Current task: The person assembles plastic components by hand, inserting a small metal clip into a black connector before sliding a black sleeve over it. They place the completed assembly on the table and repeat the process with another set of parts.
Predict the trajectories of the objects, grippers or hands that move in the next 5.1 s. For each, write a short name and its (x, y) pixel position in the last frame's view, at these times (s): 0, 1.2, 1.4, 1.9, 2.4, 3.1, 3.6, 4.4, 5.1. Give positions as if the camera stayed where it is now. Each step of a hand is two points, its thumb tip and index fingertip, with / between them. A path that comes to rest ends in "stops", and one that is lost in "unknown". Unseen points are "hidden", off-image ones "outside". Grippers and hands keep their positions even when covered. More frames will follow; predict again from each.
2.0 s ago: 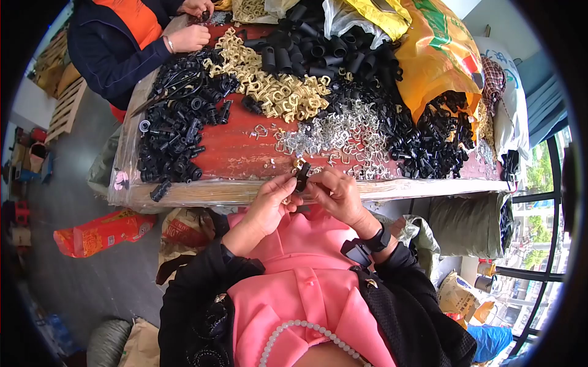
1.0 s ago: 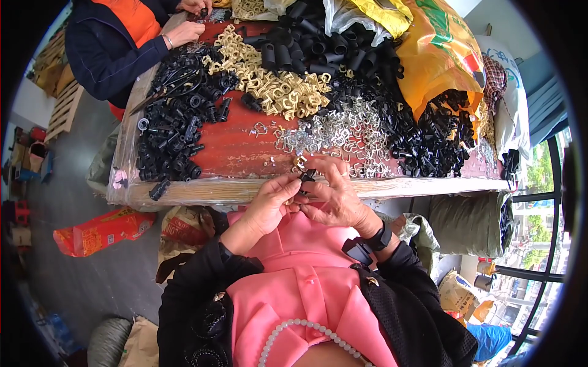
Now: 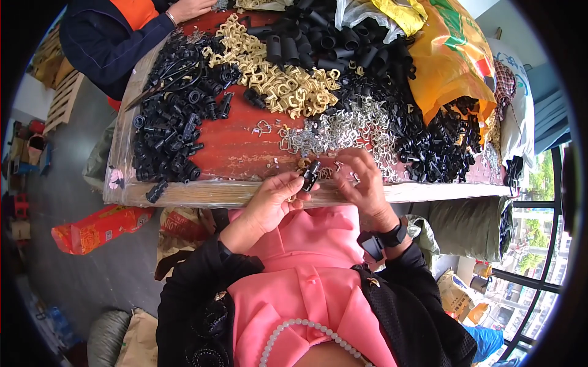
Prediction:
black plastic connector: (311, 174) (314, 172) (317, 169) (327, 188) (317, 178) (322, 181) (314, 171) (320, 182) (316, 174)
small metal clip: hidden (340, 157) (330, 158) hidden hidden (328, 187) (323, 175) (331, 181) hidden
left hand: (297, 178)/(305, 177) (302, 177)/(311, 175) (304, 174)/(315, 168) (311, 189)/(326, 182) (300, 177)/(314, 176) (311, 190)/(317, 179) (301, 182)/(304, 172) (305, 192)/(313, 184) (306, 180)/(311, 175)
right hand: (335, 181)/(336, 163) (351, 153)/(348, 156) (337, 161)/(335, 163) (333, 184)/(327, 191) (325, 188)/(328, 182) (338, 186)/(335, 189) (330, 182)/(329, 184) (338, 190)/(337, 196) (325, 183)/(329, 182)

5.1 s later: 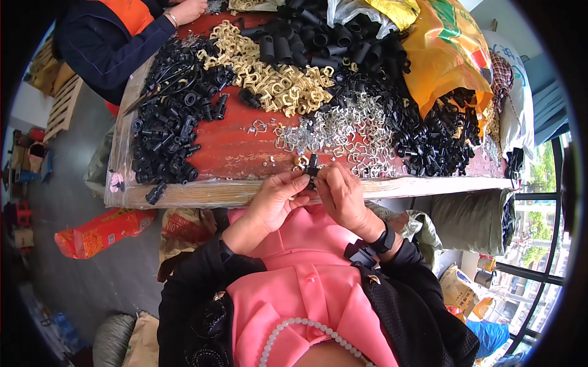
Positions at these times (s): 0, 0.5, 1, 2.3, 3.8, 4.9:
black plastic connector: (311, 171) (320, 188) (311, 182) (310, 180) (282, 160) (285, 154)
beige plastic clip: hidden hidden hidden (290, 205) (270, 187) (286, 187)
left hand: (302, 177)/(307, 172) (311, 193)/(319, 192) (302, 188)/(310, 184) (297, 185)/(307, 184) (270, 167)/(280, 162) (274, 162)/(285, 157)
right hand: (321, 179)/(325, 179) (324, 203)/(328, 199) (318, 194)/(320, 190) (316, 195)/(318, 187) (315, 118)/(310, 101) (292, 193)/(293, 193)

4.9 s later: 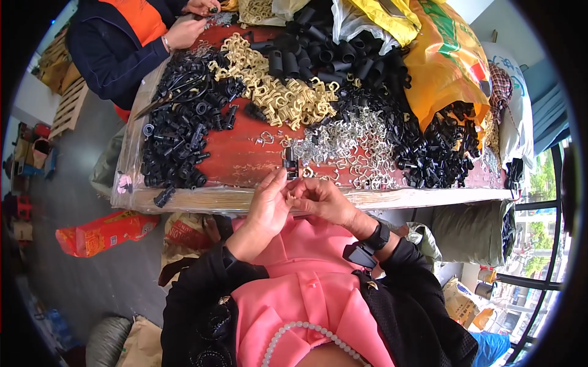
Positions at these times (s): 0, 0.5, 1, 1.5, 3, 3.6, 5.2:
black plastic connector: (290, 164) (288, 163) (309, 177) (308, 174) (295, 181) (304, 181) (320, 191)
beige plastic clip: (290, 196) (301, 192) (314, 188) (306, 183) (295, 186) (303, 186) hidden
left hand: (280, 172)/(291, 168) (278, 170)/(287, 168) (300, 188)/(306, 174) (300, 184)/(307, 178) (290, 188)/(295, 184) (296, 188)/(303, 185) (313, 192)/(320, 190)
right hand: (296, 202)/(297, 202) (294, 210)/(292, 198) (324, 186)/(320, 181) (315, 177)/(316, 174) (389, 143)/(391, 136) (351, 158)/(348, 155) (320, 197)/(321, 188)

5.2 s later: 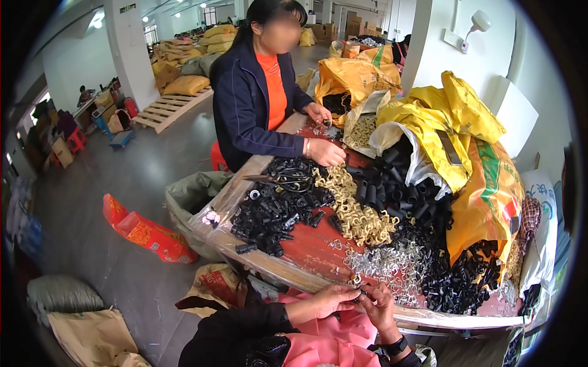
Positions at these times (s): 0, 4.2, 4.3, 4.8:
black plastic connector: (361, 292) (329, 269) stops
black plastic sleeve with hook: hidden (393, 212) (393, 212) (407, 221)
left hand: (356, 291)/(361, 292) (324, 270)/(327, 267) stops
right hand: (360, 296)/(363, 289) (401, 213)/(403, 210) (393, 216)/(396, 212) (412, 230)/(418, 218)

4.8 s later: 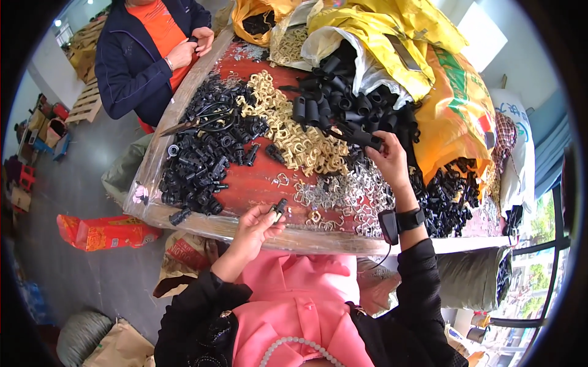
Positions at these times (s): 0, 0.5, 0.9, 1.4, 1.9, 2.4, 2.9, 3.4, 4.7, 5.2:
black plastic connector: (278, 209) (299, 221) (306, 234) hidden hidden hidden hidden hidden hidden hidden
black plastic connector: (180, 216) (180, 216) (180, 216) (180, 216) (180, 216) (180, 216) (180, 216) (180, 216) hidden (198, 196)
black plastic sleeve with hook: (365, 139) (363, 220) (328, 235) (328, 242) (328, 265) (328, 254) (325, 269) (333, 285) hidden hidden
beige plastic clip: (276, 215) (293, 224) (306, 232) hidden hidden hidden hidden hidden hidden hidden
left hand: (271, 213)/(276, 209) (291, 221)/(296, 216) (309, 233)/(312, 230) (315, 242)/(318, 236) (317, 249)/(321, 237) (302, 209)/(311, 216) (318, 211)/(333, 217) (339, 231)/(351, 232) (209, 201)/(203, 190) (194, 196)/(192, 190)
right hand: (372, 148)/(378, 134) (376, 198)/(358, 201) (336, 214)/(321, 226) (341, 213)/(322, 225) (340, 276)/(313, 242) (338, 270)/(311, 234) (333, 280)/(310, 248) (344, 294)/(325, 266) (420, 296)/(422, 296) (432, 268)/(434, 265)

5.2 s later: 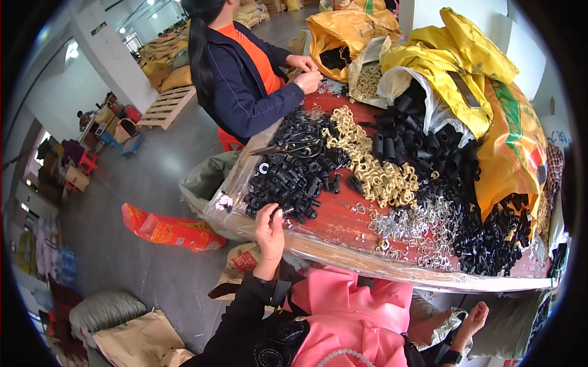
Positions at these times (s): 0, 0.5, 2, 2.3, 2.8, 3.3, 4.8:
black plastic connector: (282, 213) (330, 234) (385, 248) (388, 244) (385, 233) (390, 236) (395, 260)
left hand: (280, 212)/(278, 206) (321, 223)/(331, 228) (392, 253)/(391, 250) (397, 248)/(395, 246) (397, 236)/(394, 238) (395, 241)/(399, 237) (388, 261)/(397, 257)
right hand: (478, 307)/(481, 304) (462, 281)/(464, 275) (398, 252)/(395, 255) (398, 248)/(394, 253) (397, 248)/(397, 248) (403, 252)/(404, 249) (398, 271)/(400, 266)

